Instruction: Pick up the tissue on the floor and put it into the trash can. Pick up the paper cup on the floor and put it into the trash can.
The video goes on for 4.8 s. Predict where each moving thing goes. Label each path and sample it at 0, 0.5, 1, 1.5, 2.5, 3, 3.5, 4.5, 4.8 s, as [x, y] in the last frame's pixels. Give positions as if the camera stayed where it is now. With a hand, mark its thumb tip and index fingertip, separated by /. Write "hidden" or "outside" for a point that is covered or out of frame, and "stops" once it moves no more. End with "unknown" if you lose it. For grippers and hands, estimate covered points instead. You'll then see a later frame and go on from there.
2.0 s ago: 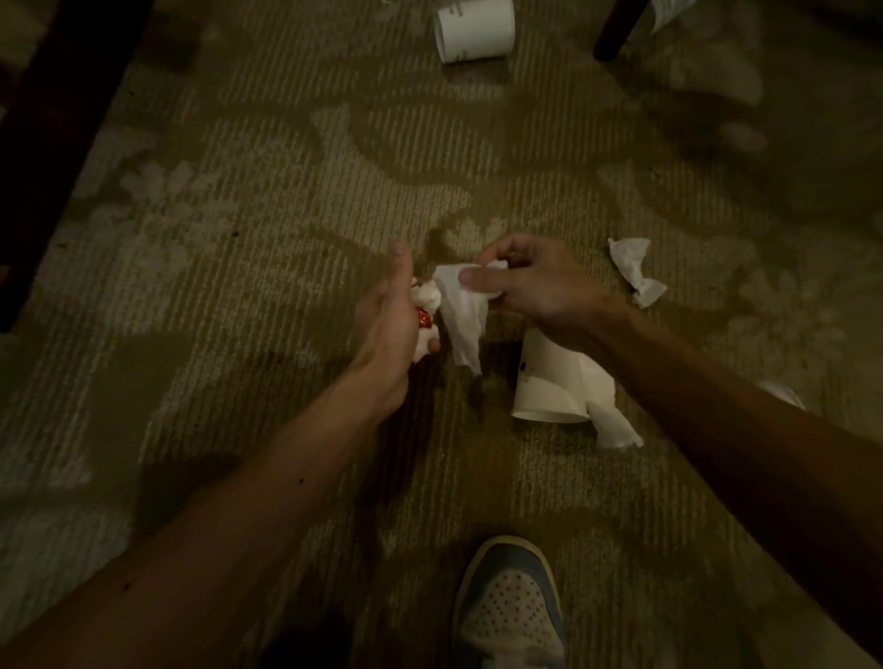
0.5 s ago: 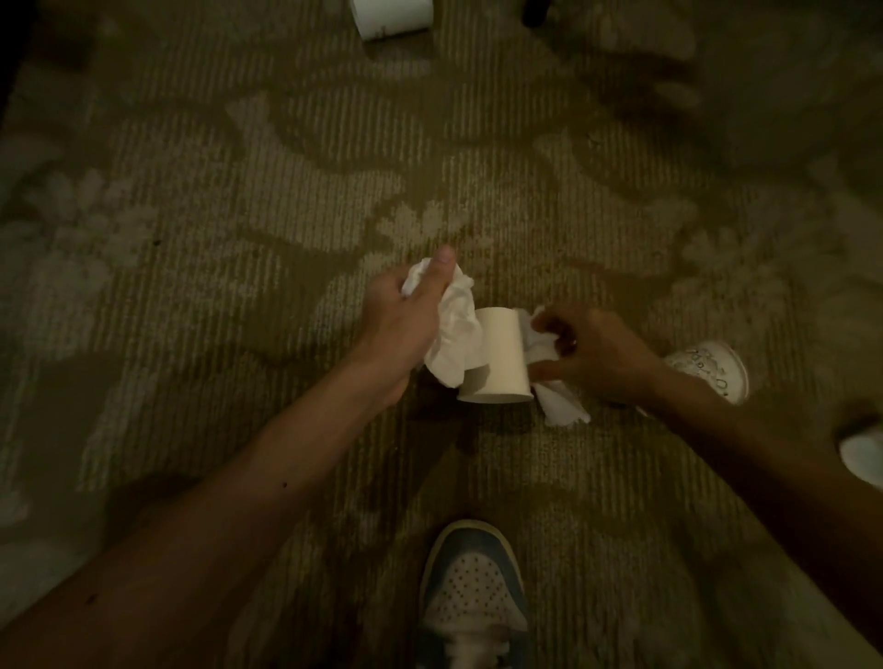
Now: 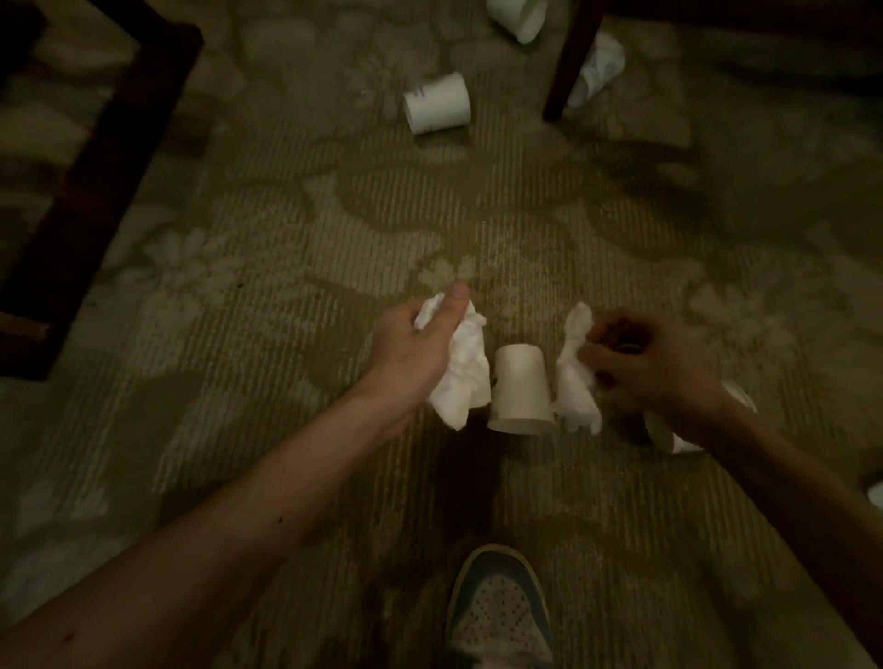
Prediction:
crumpled white tissue wad: [458, 361] [77, 199] outside outside outside stops
white paper cup with bear face: [520, 390] [520, 390] [520, 390] [520, 390] [520, 390] [520, 390] [489, 367] [578, 507] [691, 576]
doodle-printed paper cup: [694, 428] [694, 428] [694, 428] [694, 428] [694, 428] [694, 428] [694, 428] [720, 405] outside
left hand: [461, 283]/[475, 317] outside unknown

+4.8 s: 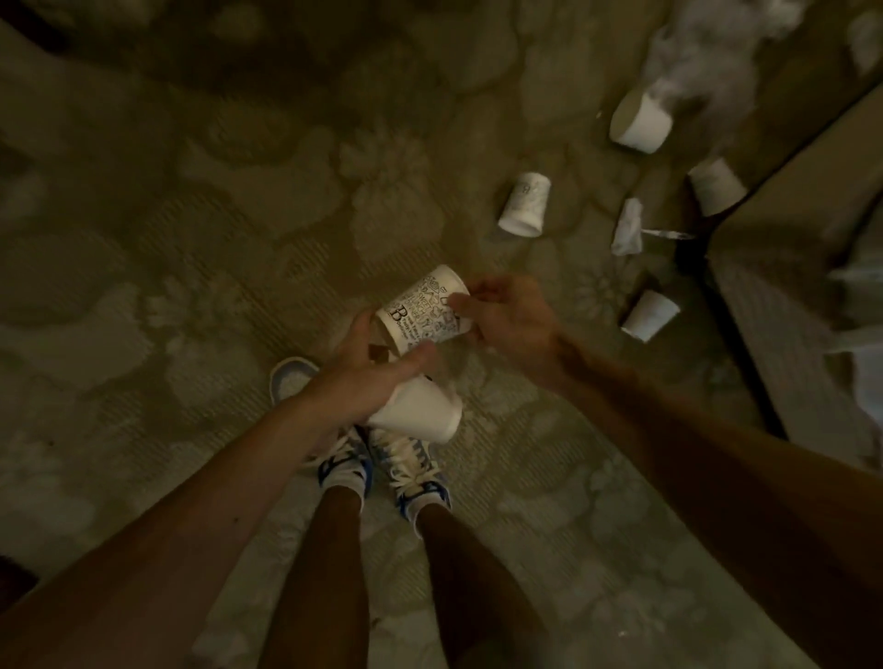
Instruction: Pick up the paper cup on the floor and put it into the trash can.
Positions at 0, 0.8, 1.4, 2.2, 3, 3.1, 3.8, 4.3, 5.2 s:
white paper cup with bear face: [418, 408] [490, 334] [530, 314] outside outside outside outside outside outside
doodle-printed paper cup: [424, 309] [499, 244] [512, 241] outside outside outside outside outside outside
doodle-printed paper cup: [526, 204] [526, 204] [566, 203] outside outside outside outside stops
left hand: [435, 342]/[390, 305] [509, 242]/[481, 252] [522, 243]/[493, 254] outside outside outside outside outside outside
right hand: [451, 301]/[452, 304] [577, 193]/[598, 211] [553, 201]/[578, 211] outside outside outside outside outside outside

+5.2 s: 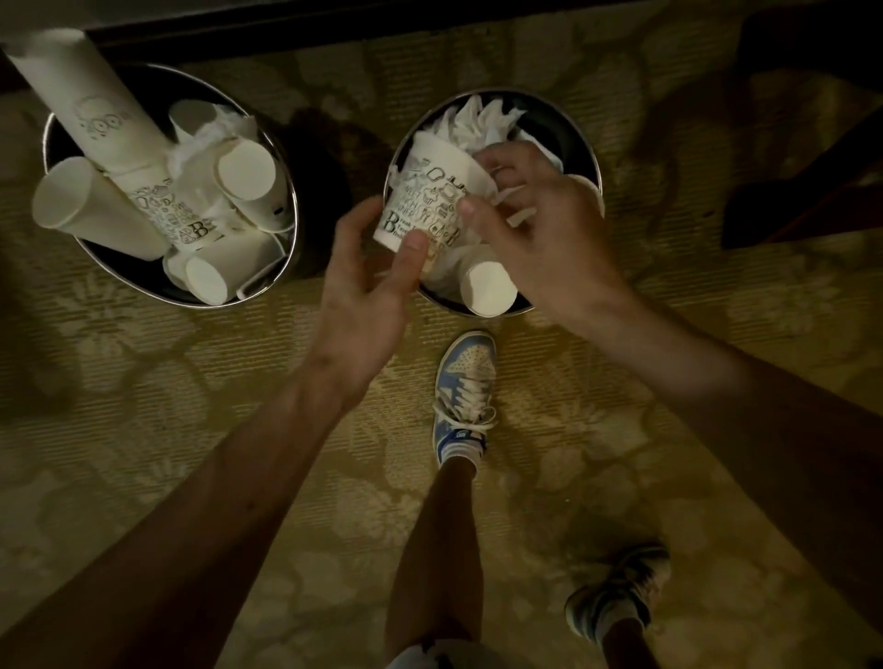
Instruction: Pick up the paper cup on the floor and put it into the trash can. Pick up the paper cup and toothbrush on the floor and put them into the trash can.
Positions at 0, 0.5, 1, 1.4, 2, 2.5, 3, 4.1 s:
doodle-printed paper cup: [430, 197] [470, 212] hidden hidden hidden hidden hidden hidden
paper cup with round cartoon eyes: [538, 642] [538, 642] [538, 642] [538, 642] [538, 642] [517, 641] outside outside
left hand: [415, 229]/[382, 197] [441, 231]/[430, 202] [701, 325]/[623, 323] outside outside outside outside outside
right hand: [461, 194]/[475, 155] [496, 223]/[493, 217] [709, 415]/[716, 434] outside outside outside outside outside

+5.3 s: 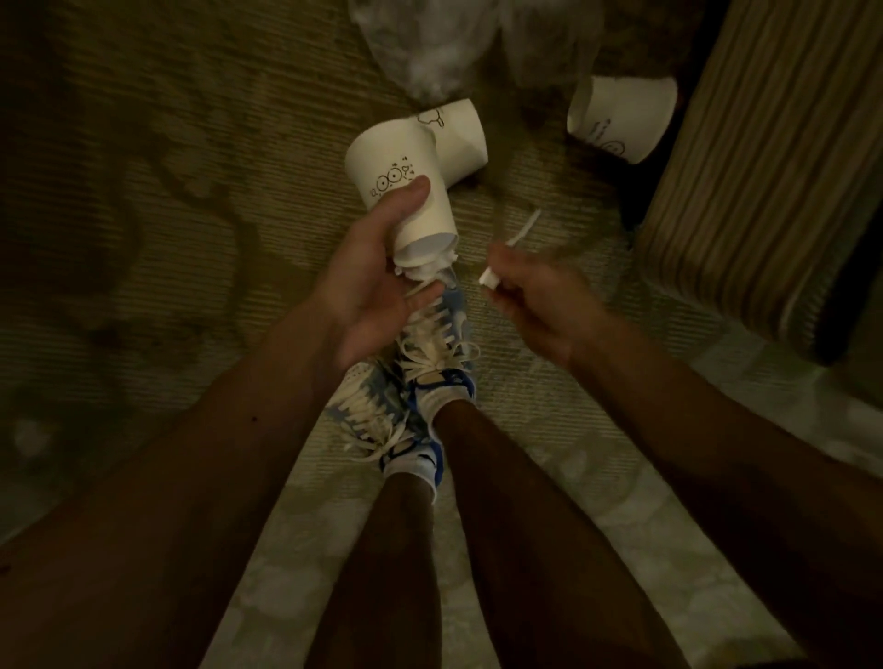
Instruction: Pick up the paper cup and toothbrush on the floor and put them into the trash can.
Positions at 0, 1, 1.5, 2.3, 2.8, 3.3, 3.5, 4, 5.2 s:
paper cup with round cartoon eyes: [404, 190] [324, 187] [271, 231] hidden hidden hidden hidden hidden hidden
wide paper cup with line drawing: [453, 139] [412, 173] [362, 198] hidden hidden hidden hidden hidden hidden
white toothbrush: [510, 248] [351, 288] [298, 350] hidden hidden hidden hidden hidden hidden
left hand: [430, 193]/[444, 210] [341, 193]/[339, 202] [281, 233]/[294, 251] unknown
right hand: [489, 260]/[481, 256] [432, 188]/[400, 114] [362, 225]/[386, 178] unknown

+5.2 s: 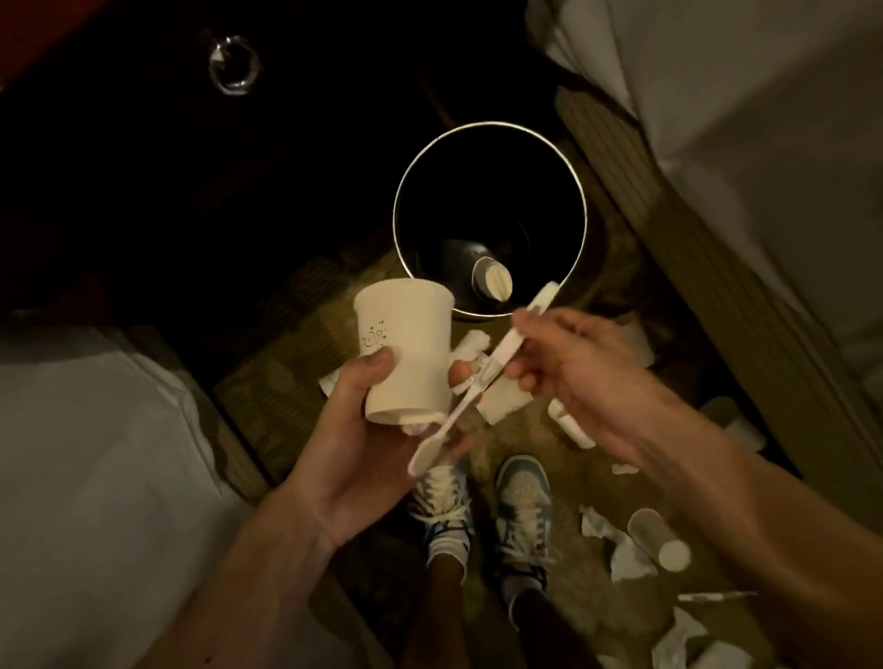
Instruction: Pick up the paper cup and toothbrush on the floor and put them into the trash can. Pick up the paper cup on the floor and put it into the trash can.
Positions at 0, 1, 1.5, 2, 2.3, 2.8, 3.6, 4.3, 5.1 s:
paper cup with round cartoon eyes: [406, 350] [444, 294] [481, 248] [474, 274] stops
white toothbrush: [486, 377] hidden hidden [541, 243] stops
small folded white tissue: [418, 429] hidden hidden [455, 271] hidden hidden hidden hidden hidden
doodle-printed paper cup: [331, 382] [331, 382] [331, 382] [331, 382] [331, 382] [356, 373] [417, 358] [489, 346] [540, 362]
white paper cup with small drawing: [504, 399] [504, 399] [504, 399] [504, 399] [504, 399] [504, 399] [504, 399] [504, 399] [528, 400]
left hand: [406, 354]/[464, 348] [465, 254]/[467, 301] [501, 213]/[474, 252] [374, 315]/[383, 324] [309, 407]/[314, 407] [340, 390]/[341, 391] [411, 357]/[414, 383] [486, 387]/[465, 367] [503, 397]/[503, 387]
right hand: [516, 316]/[503, 333] [502, 301]/[498, 287] [550, 203]/[512, 246] [496, 329]/[483, 363] [380, 379]/[370, 387] [372, 368]/[366, 366] [416, 400]/[411, 365] [478, 379]/[470, 366] [527, 380]/[514, 368]

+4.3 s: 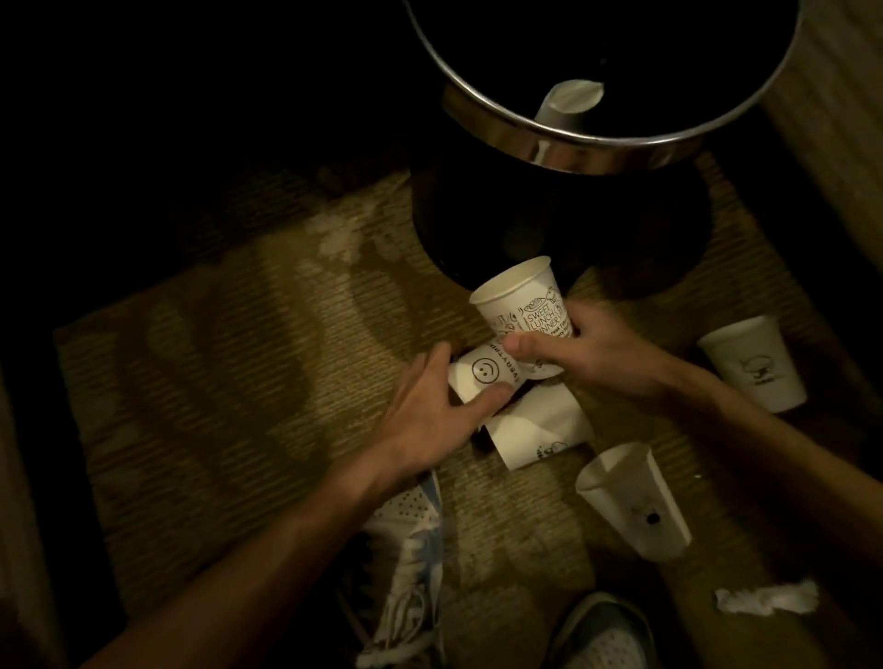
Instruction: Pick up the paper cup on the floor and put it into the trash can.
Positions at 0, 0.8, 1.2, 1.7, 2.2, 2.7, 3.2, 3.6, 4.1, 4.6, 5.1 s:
doodle-printed paper cup: [524, 312] [621, 356] outside hidden hidden hidden outside outside outside hidden hidden
paper cup with blue smiley: [483, 371] [539, 378] [863, 356] hidden outside hidden hidden hidden hidden hidden hidden
white paper cup with small drawing: [538, 425] [576, 442] [799, 426] outside outside outside outside [549, 105] hidden hidden hidden
left hand: [512, 384]/[475, 357] [553, 390]/[543, 390] [874, 387]/[821, 384] unknown
right hand: [505, 350]/[489, 333] [601, 364]/[568, 352] outside/[858, 282] unknown

